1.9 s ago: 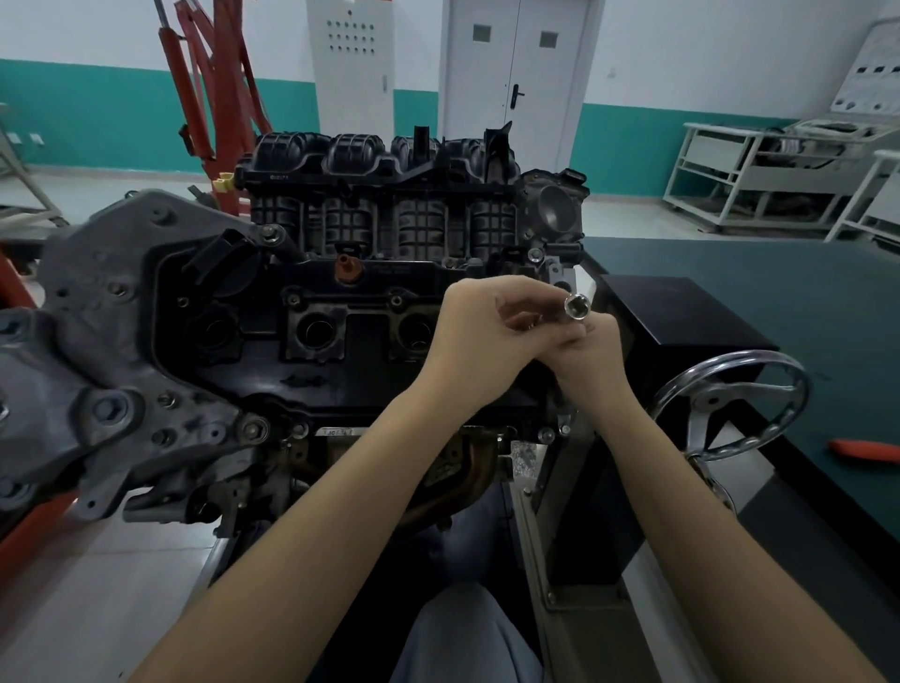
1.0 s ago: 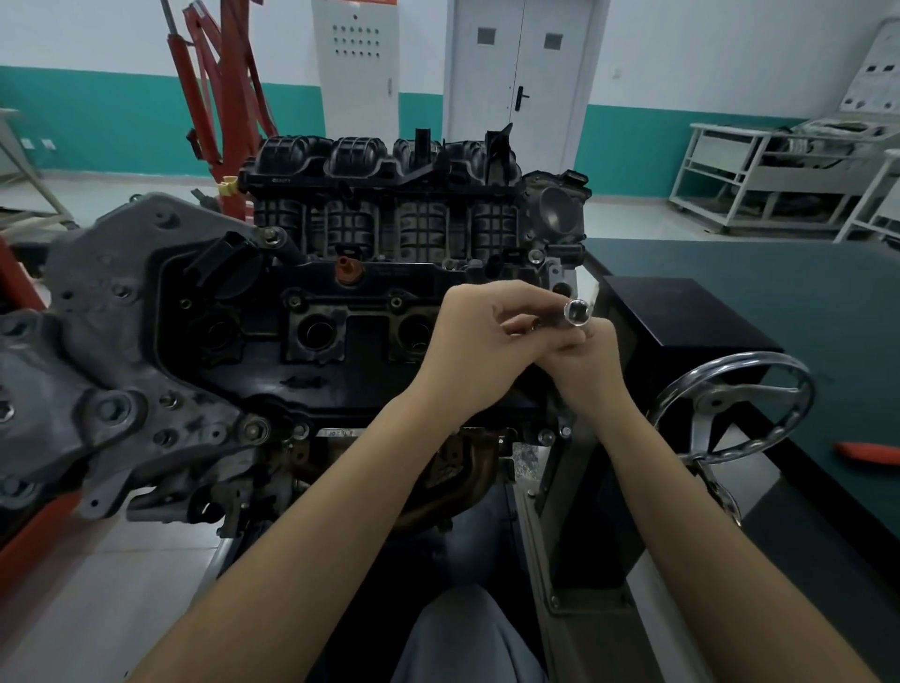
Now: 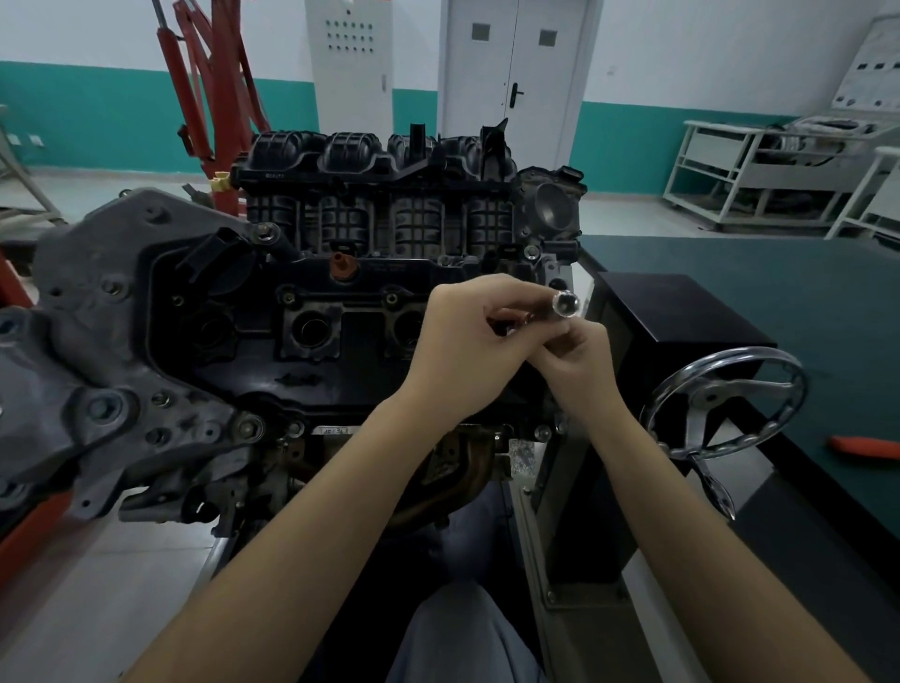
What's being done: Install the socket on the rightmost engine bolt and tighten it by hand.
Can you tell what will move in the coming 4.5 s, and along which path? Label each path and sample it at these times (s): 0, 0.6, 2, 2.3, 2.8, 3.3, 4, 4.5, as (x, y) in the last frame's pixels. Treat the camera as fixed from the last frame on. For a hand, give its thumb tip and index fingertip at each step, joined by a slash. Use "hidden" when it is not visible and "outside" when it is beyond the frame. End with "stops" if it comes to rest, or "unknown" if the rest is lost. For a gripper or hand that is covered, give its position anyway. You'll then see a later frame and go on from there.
chrome socket with extension bar: (560, 306) (554, 315) (560, 318) (562, 320) (562, 321) (553, 317) (542, 321) (544, 320)
left hand: (553, 325)/(557, 298) (546, 340)/(557, 304) (564, 341)/(572, 302) (563, 347)/(575, 301) (563, 340)/(570, 307) (558, 338)/(567, 300) (562, 341)/(560, 313) (549, 339)/(556, 312)

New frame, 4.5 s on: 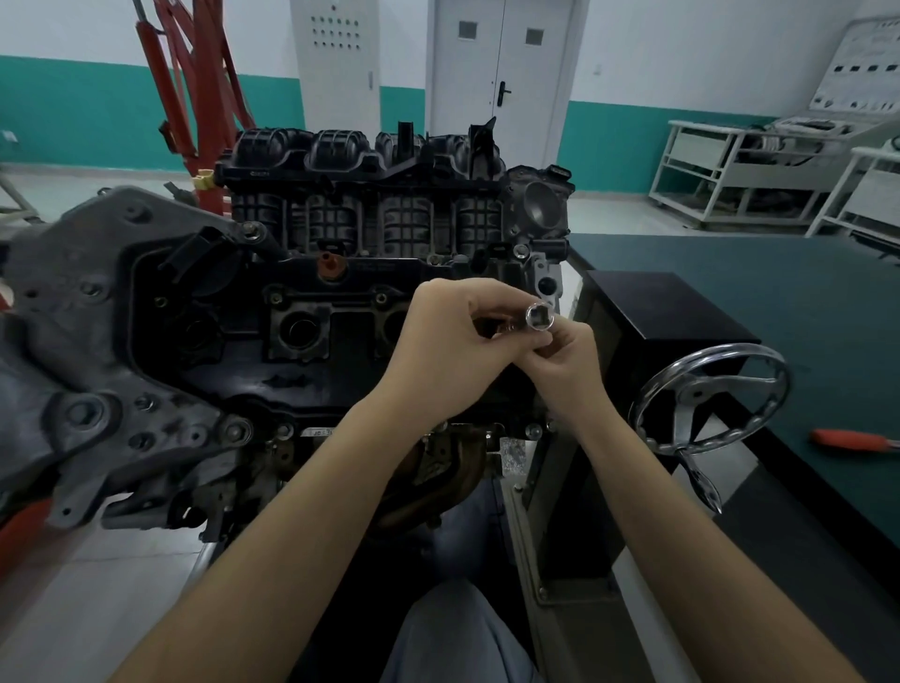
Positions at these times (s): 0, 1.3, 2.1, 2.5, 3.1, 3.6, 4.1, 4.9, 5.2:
chrome socket with extension bar: (534, 318) (525, 315) (530, 317) (537, 324) (543, 331) (541, 321) (560, 312) (548, 292) (543, 298)
left hand: (539, 338)/(546, 310) (540, 338)/(546, 305) (535, 335)/(550, 307) (540, 342)/(553, 317) (546, 352)/(555, 316) (552, 338)/(552, 308) (549, 327)/(552, 300) (548, 313)/(557, 287) (549, 319)/(553, 290)

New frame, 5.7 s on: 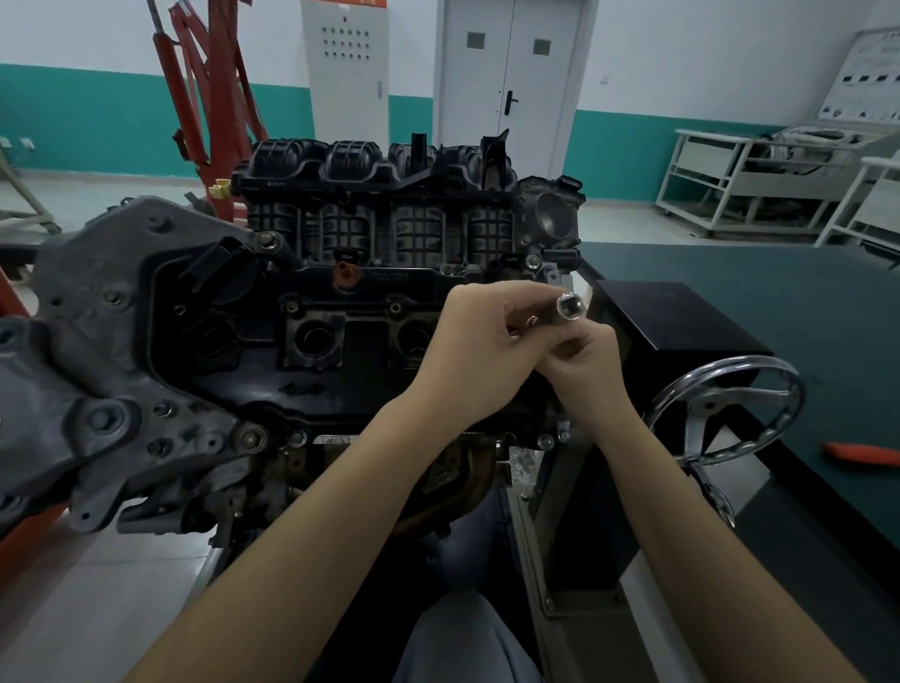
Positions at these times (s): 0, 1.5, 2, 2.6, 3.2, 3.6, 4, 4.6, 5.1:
chrome socket with extension bar: (562, 308) (554, 308) (553, 313) (558, 309) (558, 317) (548, 317) (564, 304) (545, 313) (560, 324)
left hand: (562, 328)/(574, 300) (562, 334)/(563, 309) (556, 335)/(568, 308) (564, 338)/(566, 307) (557, 343)/(567, 313) (556, 339)/(565, 310) (552, 331)/(565, 301) (553, 337)/(563, 310) (555, 345)/(574, 309)

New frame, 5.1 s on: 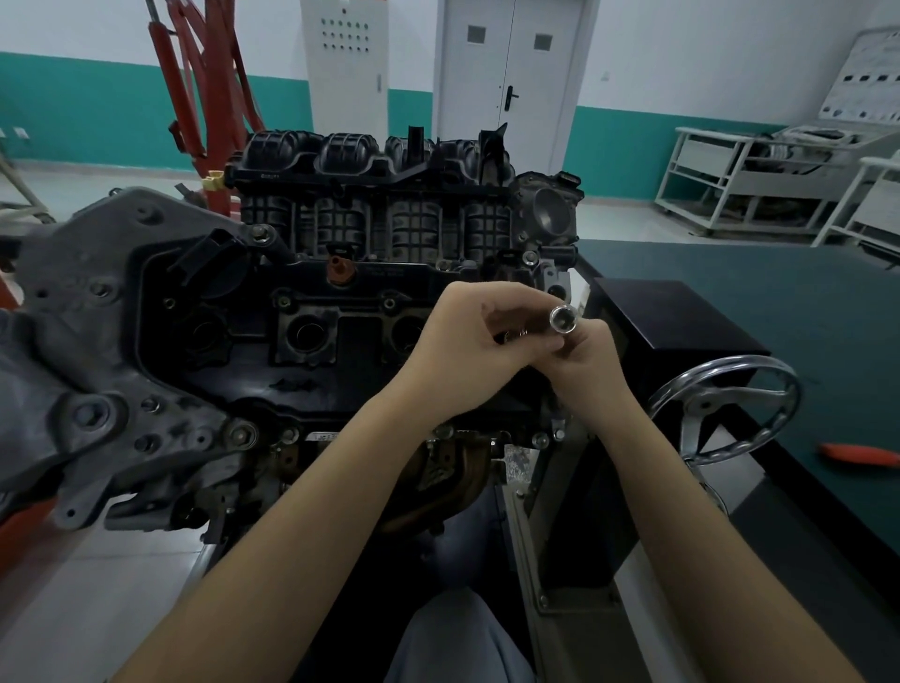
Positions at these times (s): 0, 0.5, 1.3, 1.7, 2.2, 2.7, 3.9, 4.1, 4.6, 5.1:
chrome socket with extension bar: (555, 321) (547, 327) (542, 319) (544, 334) (546, 323) (543, 319) (544, 331) (540, 329) (550, 324) (551, 339)
left hand: (550, 343)/(570, 307) (556, 346)/(564, 314) (552, 343)/(556, 312) (552, 352)/(562, 317) (558, 346)/(559, 316) (552, 338)/(557, 308) (559, 351)/(561, 322) (548, 344)/(569, 308) (551, 345)/(563, 305) (563, 354)/(564, 323)
right hand: (511, 342)/(507, 303) (505, 339)/(495, 323) (499, 337)/(495, 307) (500, 342)/(498, 315) (503, 334)/(498, 309) (504, 332)/(502, 309) (496, 341)/(495, 319) (500, 337)/(499, 309) stops

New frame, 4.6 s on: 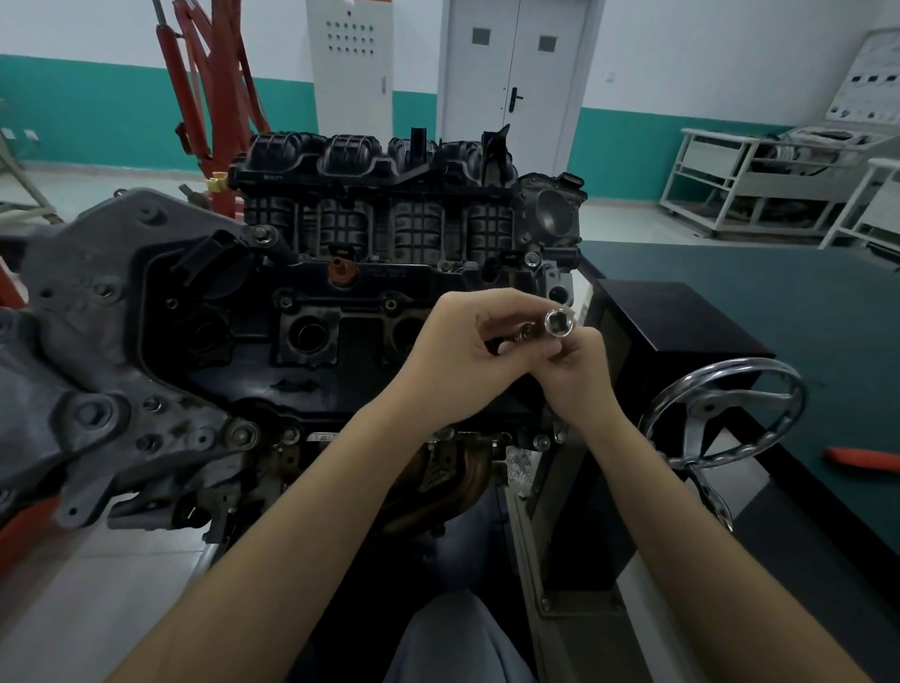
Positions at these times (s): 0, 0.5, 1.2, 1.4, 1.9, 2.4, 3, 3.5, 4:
left hand: (551, 347)/(564, 307) (564, 356)/(565, 325) (551, 349)/(571, 310) (560, 347)/(572, 316) (552, 346)/(563, 318) (555, 349)/(574, 303) (561, 344)/(571, 311) (554, 342)/(572, 303) (560, 356)/(567, 320)

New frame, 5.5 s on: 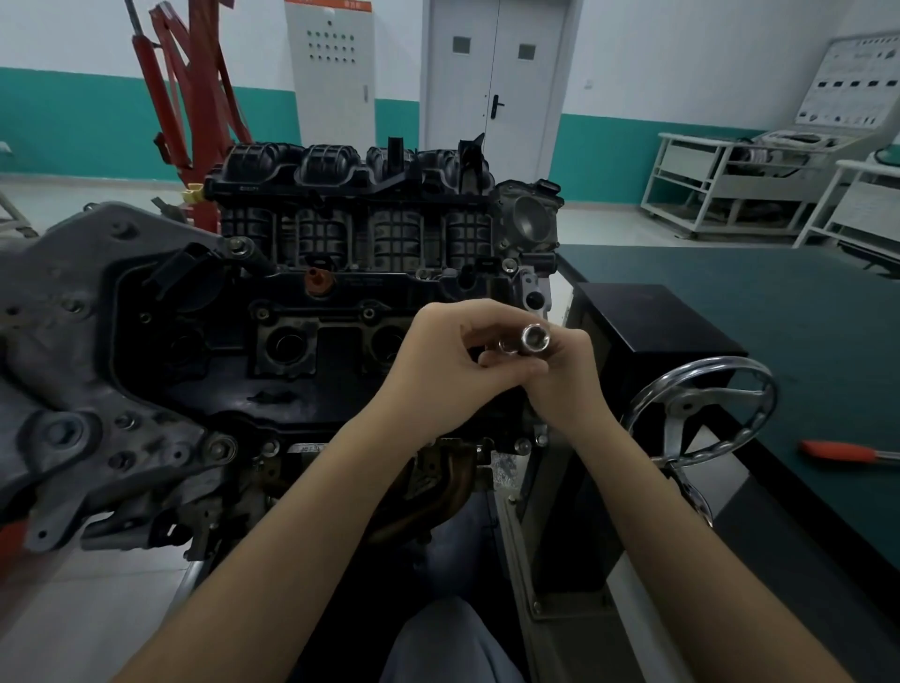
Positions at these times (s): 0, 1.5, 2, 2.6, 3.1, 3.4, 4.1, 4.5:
left hand: (536, 363)/(545, 324) (513, 345)/(537, 310) (528, 351)/(537, 316) (528, 350)/(544, 311) (538, 361)/(551, 319) (531, 352)/(550, 316) stops
right hand: (485, 353)/(482, 329) (480, 346)/(482, 322) (482, 350)/(481, 329) (492, 348)/(490, 316) (490, 352)/(486, 332) (494, 348)/(489, 319) (487, 351)/(485, 309) (481, 349)/(479, 313)

